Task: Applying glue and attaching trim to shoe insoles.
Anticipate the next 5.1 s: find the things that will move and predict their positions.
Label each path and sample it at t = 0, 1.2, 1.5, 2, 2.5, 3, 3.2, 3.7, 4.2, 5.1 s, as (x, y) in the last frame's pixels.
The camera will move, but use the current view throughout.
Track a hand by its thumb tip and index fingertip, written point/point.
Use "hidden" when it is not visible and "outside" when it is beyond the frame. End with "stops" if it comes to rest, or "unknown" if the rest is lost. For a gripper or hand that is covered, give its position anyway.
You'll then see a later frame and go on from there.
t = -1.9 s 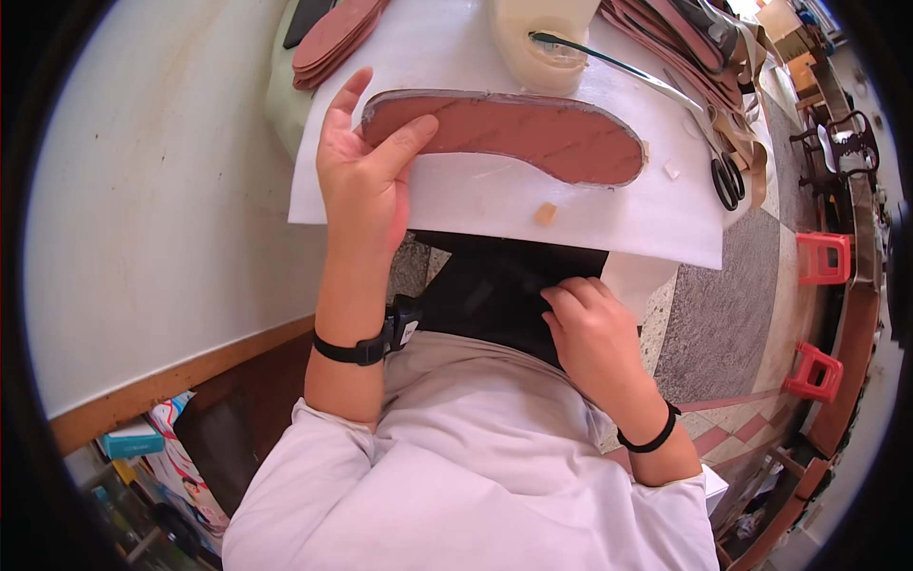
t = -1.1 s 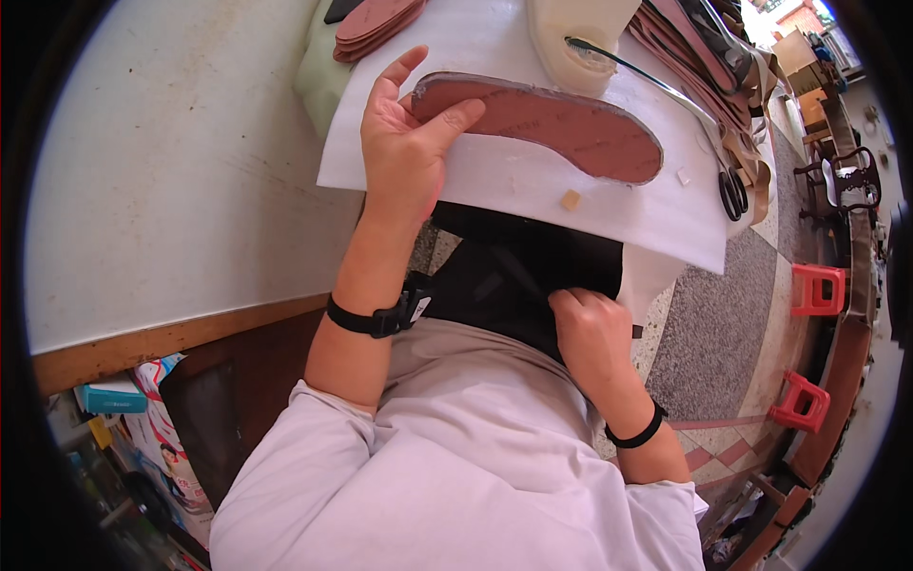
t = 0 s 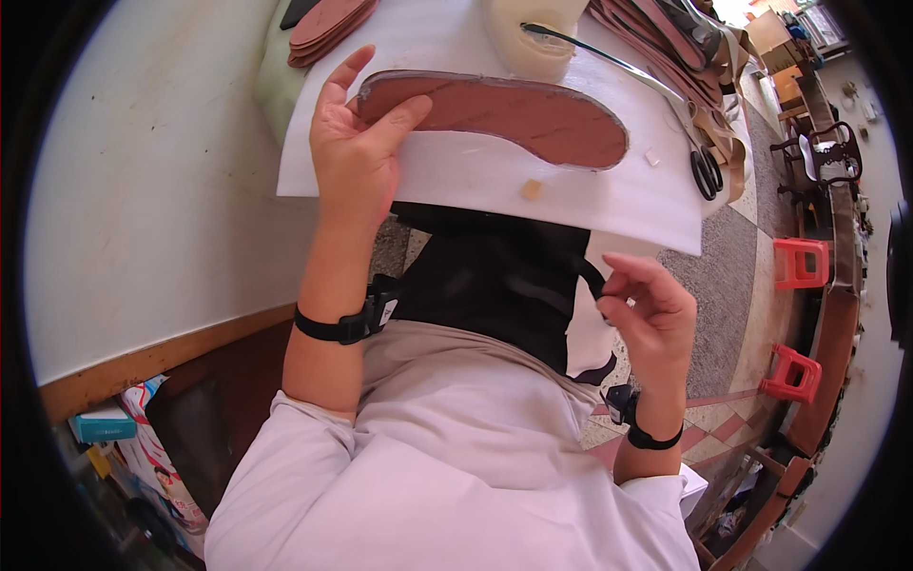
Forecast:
reddish-brown shoe insole: (494, 110) (502, 141) (509, 150) (509, 155) (523, 150) (544, 148) stops
black trim strip: (593, 283) (668, 300) (670, 294) (712, 259) (600, 118) (570, 119) stops
left hand: (420, 104)/(373, 51) (405, 146)/(394, 51) (400, 167)/(427, 72) (432, 165)/(470, 82) (488, 149)/(510, 68) (524, 143)/(540, 57) unknown
right hand: (598, 305)/(603, 260) (666, 319)/(668, 289) (687, 299)/(684, 281) (700, 201)/(699, 202) (619, 110)/(609, 103) (587, 105)/(582, 111) (584, 104)/(579, 112) stops

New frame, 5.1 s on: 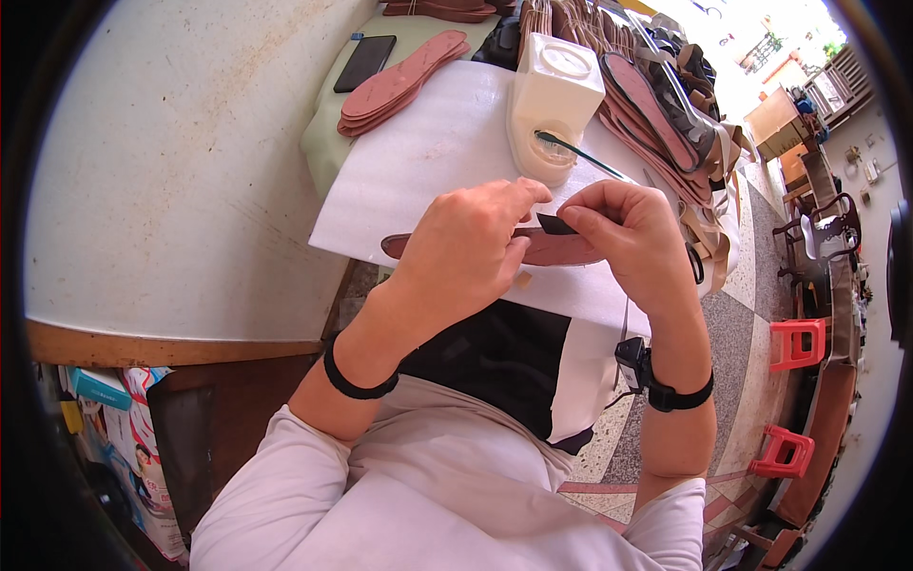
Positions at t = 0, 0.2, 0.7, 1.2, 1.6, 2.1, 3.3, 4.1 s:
black trim strip: (556, 224) (557, 224) (563, 229) (564, 230) (570, 232) (600, 235) (601, 242) (594, 241)
left hand: (519, 233)/(543, 197) (529, 234)/(545, 197) (541, 226)/(544, 214) (544, 230)/(543, 218) (546, 234)/(543, 225) (545, 233)/(538, 232) (529, 228)/(527, 227) (528, 225)/(526, 224)
right hand: (570, 212)/(565, 217) (570, 212)/(565, 218) (570, 216)/(567, 222) (570, 219)/(567, 224) (580, 221)/(580, 223) (609, 223)/(607, 220) (624, 245)/(621, 240) (619, 253)/(615, 245)

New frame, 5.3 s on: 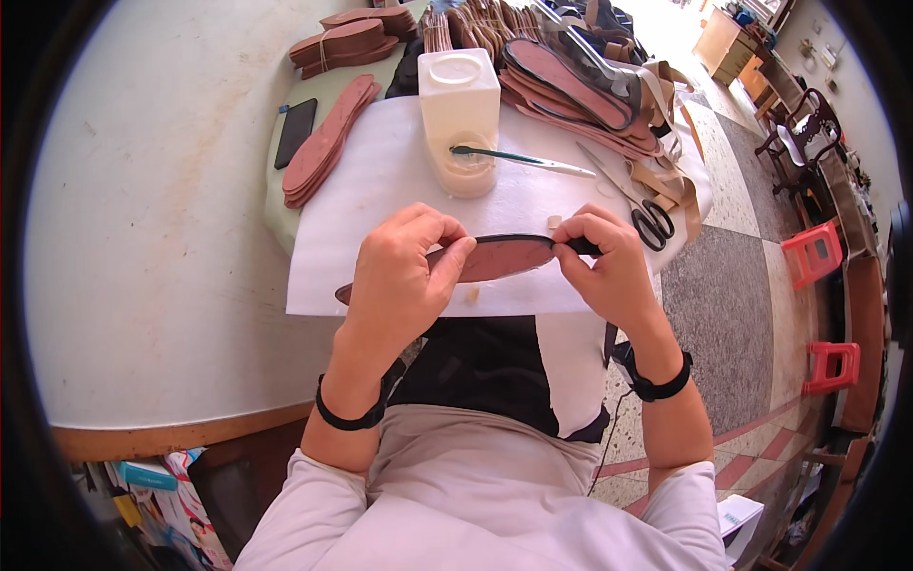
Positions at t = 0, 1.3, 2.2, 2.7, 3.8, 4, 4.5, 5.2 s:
reddish-brown shoe insole: (479, 261) (476, 356) (414, 343) (438, 332) (461, 349) (446, 351) (439, 346) (441, 341)
black trim strip: (528, 237) (536, 337) (472, 276) (488, 261) (512, 307) (474, 297) (467, 290) (470, 287)
left hand: (462, 244)/(458, 242) (472, 326)/(468, 318) (399, 267)/(403, 266) (420, 257)/(425, 250) (475, 286)/(460, 286) (462, 277)/(445, 282) (436, 256)/(427, 267) (427, 246)/(423, 261)
right hand: (563, 250)/(560, 241) (572, 332)/(573, 314) (509, 309)/(509, 304) (504, 306)/(507, 307) (492, 299)/(490, 292) (499, 294)/(497, 291) (501, 301)/(503, 303) (507, 296)/(506, 292)

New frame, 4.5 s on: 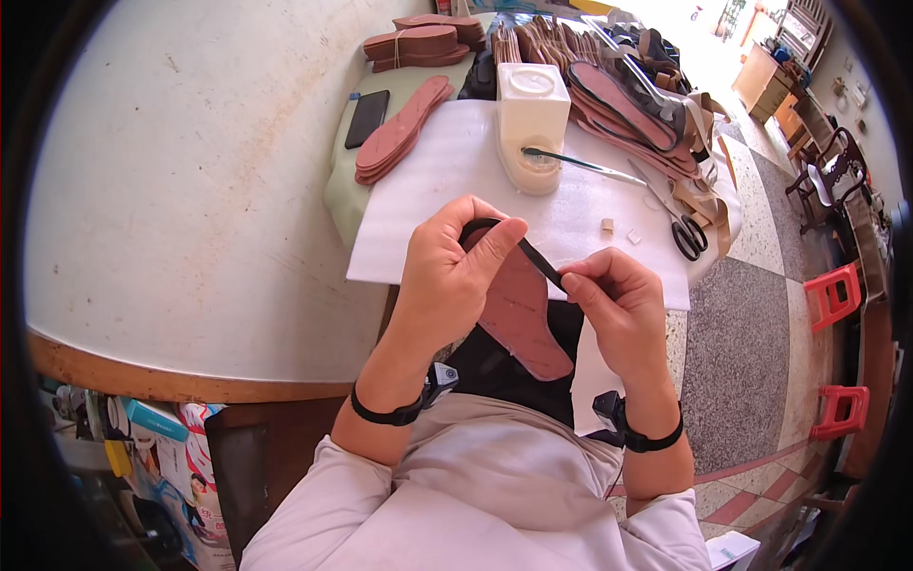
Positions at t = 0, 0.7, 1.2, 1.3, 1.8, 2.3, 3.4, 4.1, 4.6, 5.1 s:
reddish-brown shoe insole: (514, 305) (514, 302) (514, 299) (513, 300) (518, 302) (521, 306) (516, 334) (520, 334) (521, 338) (554, 346)
black trim strip: (541, 261) (542, 259) (536, 261) (534, 260) (537, 263) (538, 268) (546, 310) (542, 314) (543, 319) (578, 334)
left hand: (523, 224)/(510, 236) (515, 215)/(505, 232) (510, 213)/(502, 230) (508, 214)/(501, 228) (508, 218)/(503, 227) (507, 224)/(506, 235) (515, 301)/(508, 297) (513, 296)/(507, 292) (516, 302)/(511, 299) (541, 335)/(534, 331)
right hand: (566, 277)/(566, 279) (570, 274)/(570, 271) (561, 282)/(558, 278) (559, 284)/(557, 280) (556, 296)/(556, 290) (555, 301)/(558, 294) (571, 313)/(571, 309) (578, 326)/(567, 313) (572, 334)/(569, 325) (570, 339)/(570, 330)

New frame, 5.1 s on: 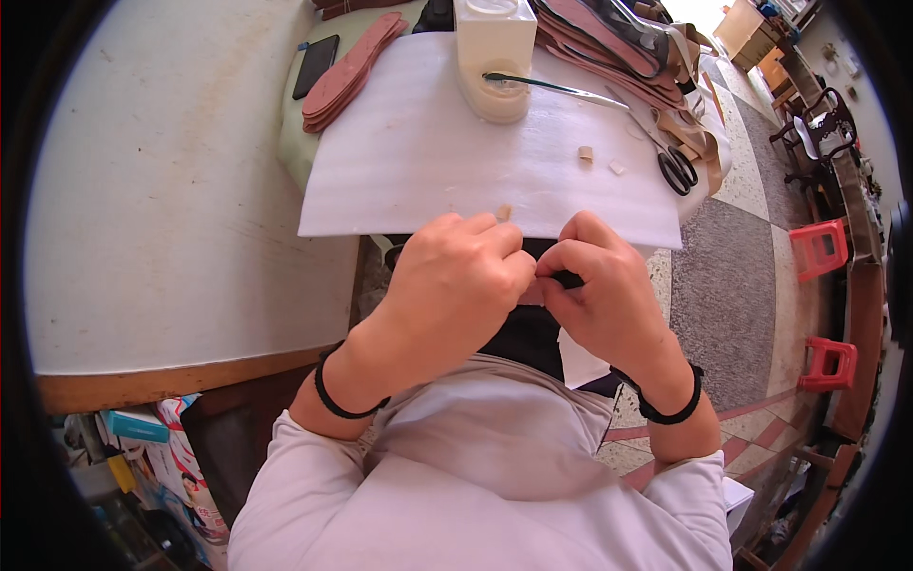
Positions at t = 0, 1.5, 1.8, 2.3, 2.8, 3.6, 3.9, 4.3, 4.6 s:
reddish-brown shoe insole: (532, 293) (496, 312) (527, 304) (501, 312) (494, 306) (494, 297) (503, 285) (494, 284) (482, 273)
black trim strip: (559, 277) (532, 293) (542, 287) (549, 292) (548, 284) (549, 267) (551, 258) (557, 267) (545, 250)
left hand: (517, 280)/(507, 277) (485, 286)/(482, 280) (510, 287)/(507, 281) (498, 295)/(496, 290) (486, 287)/(484, 282) (487, 277)/(487, 272) (497, 267)/(500, 263) (530, 269)/(536, 260) (497, 244)/(500, 239)
right hand: (550, 283)/(550, 273) (580, 298)/(576, 292) (570, 294)/(570, 285) (586, 285)/(590, 279) (596, 283)/(600, 277) (592, 275)/(594, 273) (594, 271)/(599, 267) (574, 275)/(581, 268) (576, 260)/(577, 257)

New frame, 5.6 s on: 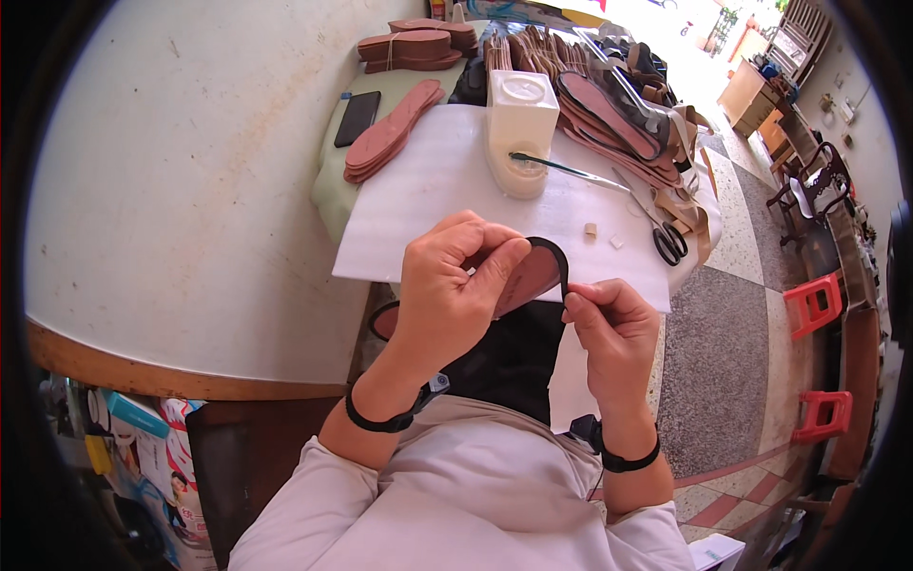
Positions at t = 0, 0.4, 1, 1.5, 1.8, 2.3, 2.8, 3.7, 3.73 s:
reddish-brown shoe insole: (506, 290) (534, 299) (529, 325) (503, 299) (502, 300) (505, 304) (506, 306) (497, 288) (497, 288)
black trim strip: (561, 258) (584, 261) (580, 291) (534, 264) (522, 266) (520, 277) (521, 285) (533, 293) (533, 293)
left hand: (516, 246)/(516, 249) (538, 255)/(539, 256) (555, 269)/(554, 257) (504, 219)/(502, 228) (494, 217)/(496, 224) (489, 216)/(494, 223) (493, 221)/(497, 227) (522, 263)/(500, 233) (520, 262)/(499, 233)
right hand: (569, 299)/(570, 293) (576, 289)/(579, 283) (554, 281)/(557, 276) (561, 279)/(561, 271) (549, 296)/(546, 290) (544, 315)/(540, 301) (543, 320)/(540, 307) (554, 301)/(554, 295) (555, 303)/(556, 295)

